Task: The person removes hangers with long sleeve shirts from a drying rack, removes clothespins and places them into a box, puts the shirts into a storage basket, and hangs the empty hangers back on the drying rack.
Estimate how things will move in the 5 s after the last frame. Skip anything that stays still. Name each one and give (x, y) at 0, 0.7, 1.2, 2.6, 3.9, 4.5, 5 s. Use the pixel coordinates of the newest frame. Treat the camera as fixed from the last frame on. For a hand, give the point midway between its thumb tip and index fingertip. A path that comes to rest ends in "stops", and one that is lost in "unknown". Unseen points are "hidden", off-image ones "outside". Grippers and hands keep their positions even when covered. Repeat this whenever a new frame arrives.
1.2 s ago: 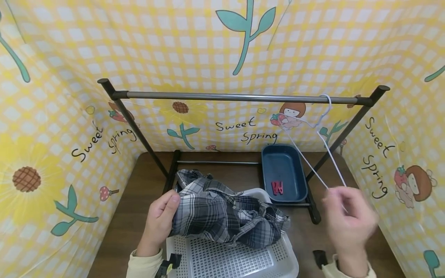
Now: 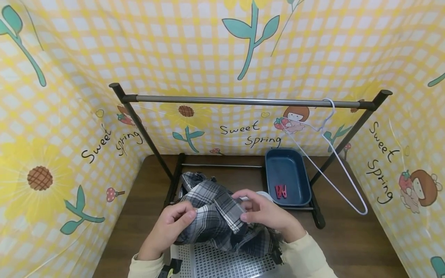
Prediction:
gray plaid shirt: (221, 219) (220, 215) (221, 212) (226, 216) (227, 220) (231, 216) (235, 211)
left hand: (185, 216) (214, 212) (216, 233) (202, 226) (193, 219) (193, 208) (198, 191)
right hand: (229, 205) (220, 216) (216, 227) (244, 207) (250, 218) (259, 211) (263, 202)

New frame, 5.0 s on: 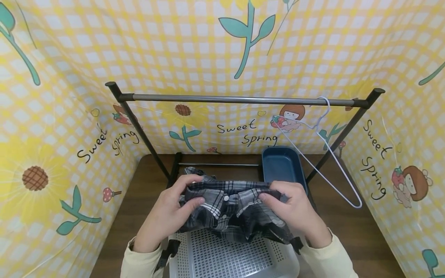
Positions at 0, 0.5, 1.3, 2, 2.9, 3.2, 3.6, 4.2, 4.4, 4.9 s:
left hand: (196, 189) (196, 188) (193, 188) (195, 192) (200, 199) (202, 198) (204, 193) (210, 197) (210, 199) (222, 204)
right hand: (260, 199) (260, 196) (257, 195) (252, 195) (251, 201) (250, 202) (246, 195) (242, 197) stops

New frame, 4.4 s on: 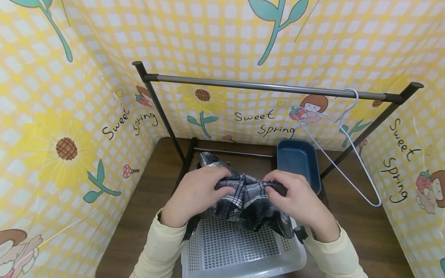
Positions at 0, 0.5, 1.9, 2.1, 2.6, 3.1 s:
gray plaid shirt: (245, 201) (250, 204) (247, 206) (247, 205) (248, 204) (243, 192)
left hand: (226, 185) (237, 190) (236, 196) (235, 195) (233, 188) (228, 174)
right hand: (257, 187) (257, 187) (258, 188) (258, 188) (257, 181) (237, 192)

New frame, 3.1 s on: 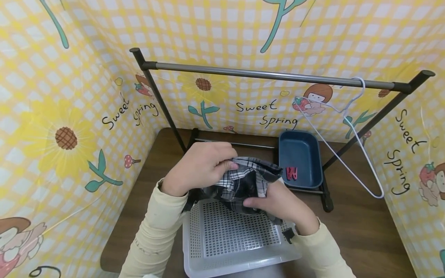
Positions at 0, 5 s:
gray plaid shirt: (243, 184) (260, 194)
left hand: (228, 166) (278, 234)

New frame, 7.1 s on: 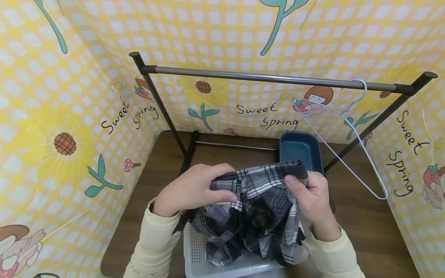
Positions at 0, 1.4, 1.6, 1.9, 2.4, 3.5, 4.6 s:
gray plaid shirt: (250, 213) (250, 208) (246, 213) (244, 215) (242, 213) (239, 211) (244, 209)
left hand: (230, 188) (198, 186) (198, 186) (197, 185) (194, 184) stops
right hand: (279, 181) (285, 172) (275, 188) (279, 210) (280, 207) (274, 196) (296, 184)

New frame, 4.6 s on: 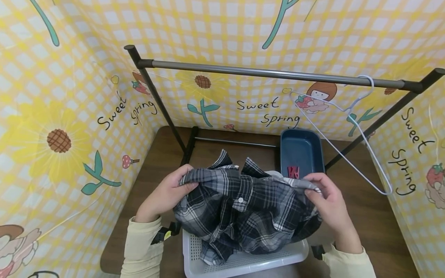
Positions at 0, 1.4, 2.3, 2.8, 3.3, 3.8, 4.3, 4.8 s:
gray plaid shirt: (243, 208) (237, 209) (255, 189) (241, 226) (242, 218) (239, 224) (240, 227) (241, 228)
left hand: (191, 181) (191, 182) (190, 166) (198, 212) (198, 194) (201, 203) (215, 213) (224, 212)
right hand: (297, 184) (275, 202) (312, 180) (284, 227) (282, 208) (273, 220) (256, 211) (247, 212)

